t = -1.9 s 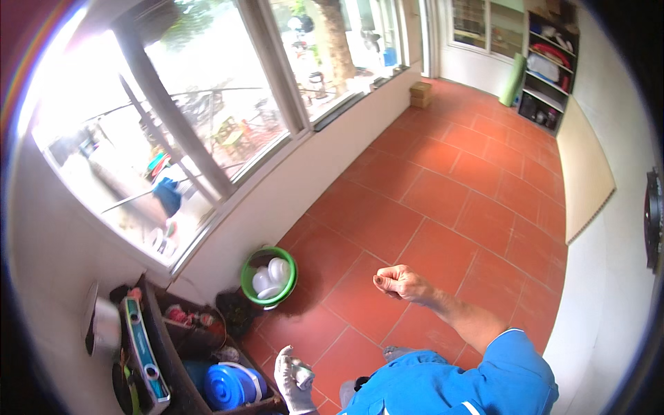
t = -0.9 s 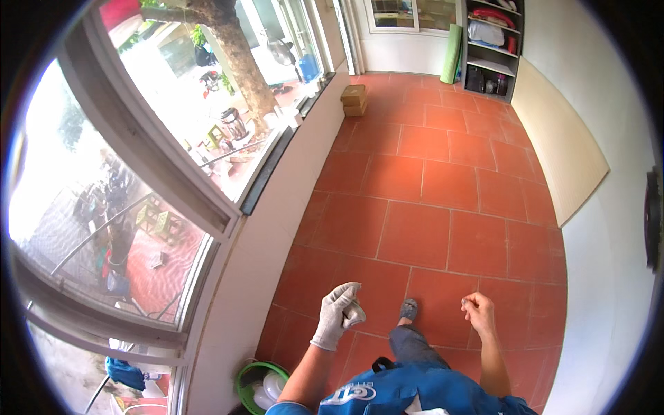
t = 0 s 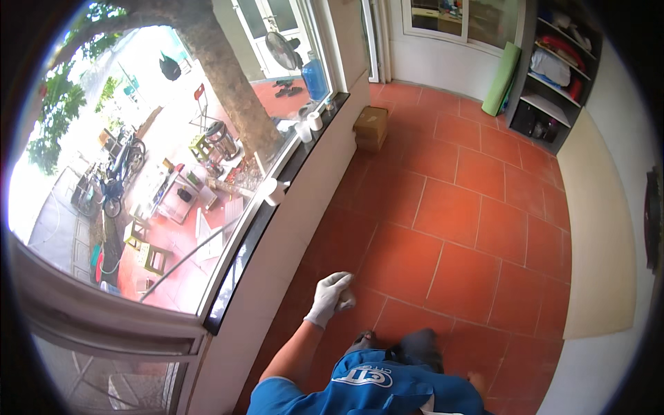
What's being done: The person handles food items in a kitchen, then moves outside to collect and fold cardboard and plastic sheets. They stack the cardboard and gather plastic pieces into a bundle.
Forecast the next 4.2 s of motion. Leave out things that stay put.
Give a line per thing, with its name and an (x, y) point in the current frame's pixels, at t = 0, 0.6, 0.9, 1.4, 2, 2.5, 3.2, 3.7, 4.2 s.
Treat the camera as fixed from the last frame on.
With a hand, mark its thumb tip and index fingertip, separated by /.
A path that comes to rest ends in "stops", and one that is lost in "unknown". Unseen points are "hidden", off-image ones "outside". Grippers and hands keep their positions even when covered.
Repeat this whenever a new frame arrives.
grey work glove with green cuff: (345, 299) (379, 253) (392, 158) (409, 111) (389, 90) (384, 79) (350, 64) (312, 49) (280, 57)
left hand: (349, 277)/(352, 278) (384, 245)/(379, 247) (391, 151)/(390, 154) (411, 108)/(407, 109) (389, 89)/(387, 89) (378, 77)/(380, 79) (345, 62)/(345, 66) (307, 48)/(307, 50) (276, 56)/(276, 57)
right hand: (470, 364)/(467, 376) (523, 189)/(524, 198) (493, 166)/(494, 165) (493, 126)/(494, 126) (432, 70)/(434, 71) (415, 56)/(417, 57) (344, 45)/(345, 45) (309, 48)/(307, 47) (311, 55)/(314, 56)

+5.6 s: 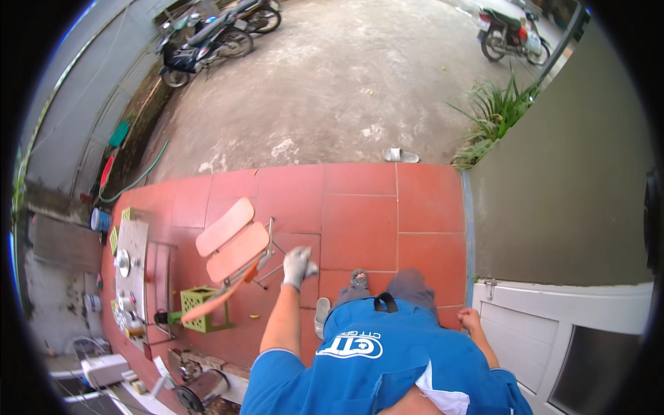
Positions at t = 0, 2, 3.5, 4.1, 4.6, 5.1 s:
grey work glove with green cuff: (310, 270) (370, 19) outside outside outside outside
left hand: (312, 259)/(306, 252) (372, 19)/(371, 18) outside outside outside outside
right hand: (458, 312)/(459, 313) (432, 23)/(433, 25) outside outside (508, 0)/outside outside

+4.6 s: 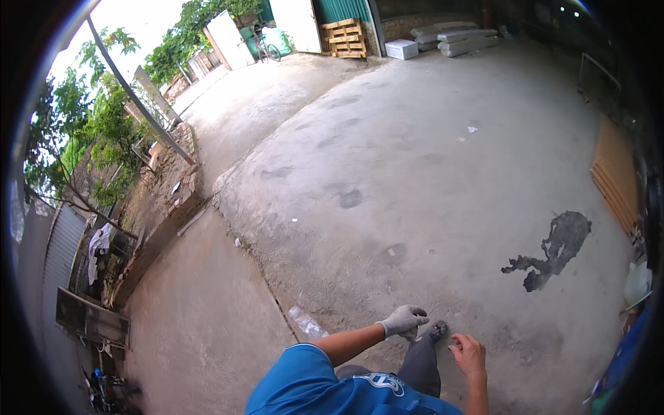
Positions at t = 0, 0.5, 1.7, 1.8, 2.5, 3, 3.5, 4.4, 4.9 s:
grey work glove with green cuff: (411, 331) (505, 200) (551, 77) (547, 69) (567, 70) (571, 62) (582, 65) (589, 64) (596, 67)
left hand: (430, 317)/(427, 310) (507, 180)/(505, 186) (545, 73)/(547, 75) (544, 66)/(546, 69) (563, 65)/(567, 68) (571, 61)/(571, 64) (581, 61)/(583, 66) (588, 60)/(589, 63) (593, 62)/(594, 65)
right hand: (449, 348)/(453, 338) (507, 208)/(506, 198) (561, 89)/(561, 89) (563, 89)/(563, 90) (579, 84)/(580, 85) (570, 63)/(571, 63) (584, 68)/(584, 68) (590, 66)/(591, 67) (597, 68)/(596, 67)

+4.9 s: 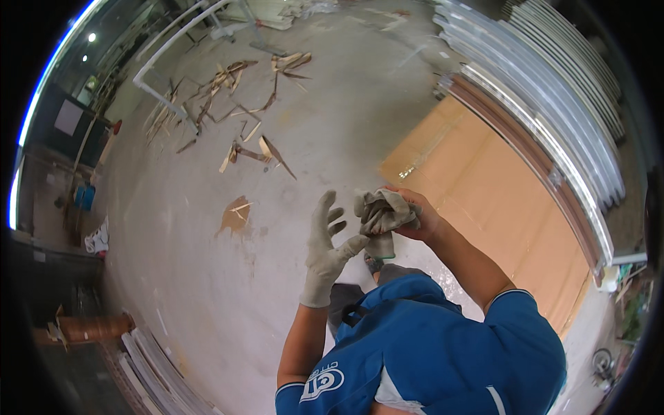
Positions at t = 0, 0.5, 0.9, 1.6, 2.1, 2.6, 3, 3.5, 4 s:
grey work glove with green cuff: (384, 215) (278, 156) (245, 144) (284, 141) (284, 154) (288, 159) (305, 134) (288, 133) (284, 178)
left hand: (365, 240)/(335, 200) (259, 153)/(270, 148) (235, 145)/(244, 144) (273, 149)/(276, 140) (285, 151)/(281, 151) (285, 151)/(288, 156) (271, 151)/(273, 153) (246, 152)/(253, 156) (278, 176)/(279, 183)
right hand: (392, 199)/(371, 199) (298, 152)/(301, 128) (263, 145)/(254, 133) (293, 132)/(295, 130) (292, 155)/(291, 148) (303, 161)/(303, 150) (320, 131)/(314, 123) (308, 117)/(304, 113) (284, 172)/(286, 165)

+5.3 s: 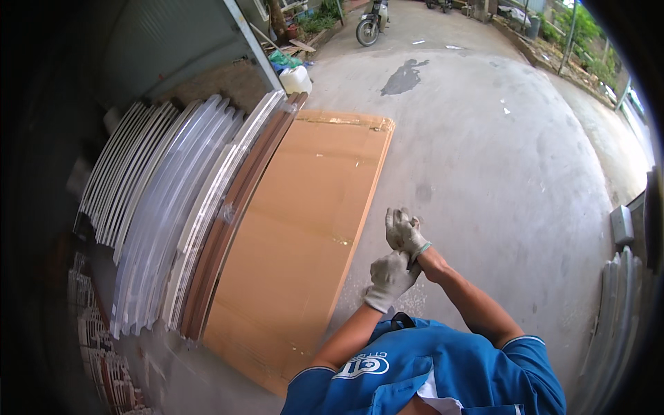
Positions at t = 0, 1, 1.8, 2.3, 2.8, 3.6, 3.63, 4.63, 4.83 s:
grey work glove with green cuff: (405, 232) (455, 88) hidden hidden hidden hidden hidden hidden hidden
left hand: (417, 262)/(406, 263) (471, 118)/(465, 122) (430, 55)/(428, 56) (398, 30)/(399, 35) (364, 24)/(365, 27) (311, 47)/(314, 49) (308, 46)/(311, 48) (253, 45)/(245, 44) (248, 50)/(240, 51)
right hand: (398, 236)/(394, 224) (455, 72)/(444, 73) (412, 49)/(413, 45) (386, 27)/(389, 28) (347, 21)/(346, 26) (295, 27)/(295, 31) (294, 27)/(294, 32) (261, 53)/(262, 54) (251, 52)/(252, 58)

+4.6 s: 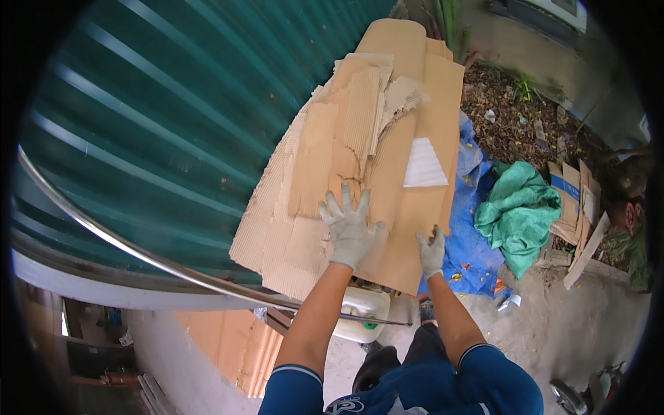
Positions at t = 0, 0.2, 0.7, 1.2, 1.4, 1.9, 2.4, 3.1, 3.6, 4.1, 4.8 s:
large corrugated cardboard sheet: (392, 156) (391, 159) (388, 153) (412, 174) (430, 167) (439, 164) (433, 185) (455, 195) (526, 196) (552, 274) outside
long torn cardboard strip: hidden hidden hidden (402, 169) (402, 169) (438, 196) (439, 192) (416, 218) (416, 218) (416, 218) hidden
bunch of torn cardboard scraps: (337, 140) (341, 132) (334, 126) (332, 125) (340, 126) (370, 129) (370, 129) (360, 157) stops
left hand: (379, 226)/(365, 192) (368, 204)/(355, 175) (338, 197)/(334, 170) (325, 185)/(328, 161) (334, 192)/(332, 175) (411, 221)/(406, 192) (404, 216)/(397, 210) (374, 240)/(366, 210) (368, 237)/(356, 221) (427, 323)/(426, 275) outside
right hand: (416, 234)/(439, 224) (395, 205)/(404, 202) (378, 190)/(379, 183) (453, 205)/(449, 196) (481, 224)/(479, 215) (481, 237)/(483, 229) (479, 241)/(482, 232) (525, 222)/(522, 215) (603, 217)/(600, 201) (639, 268)/(637, 241) unknown

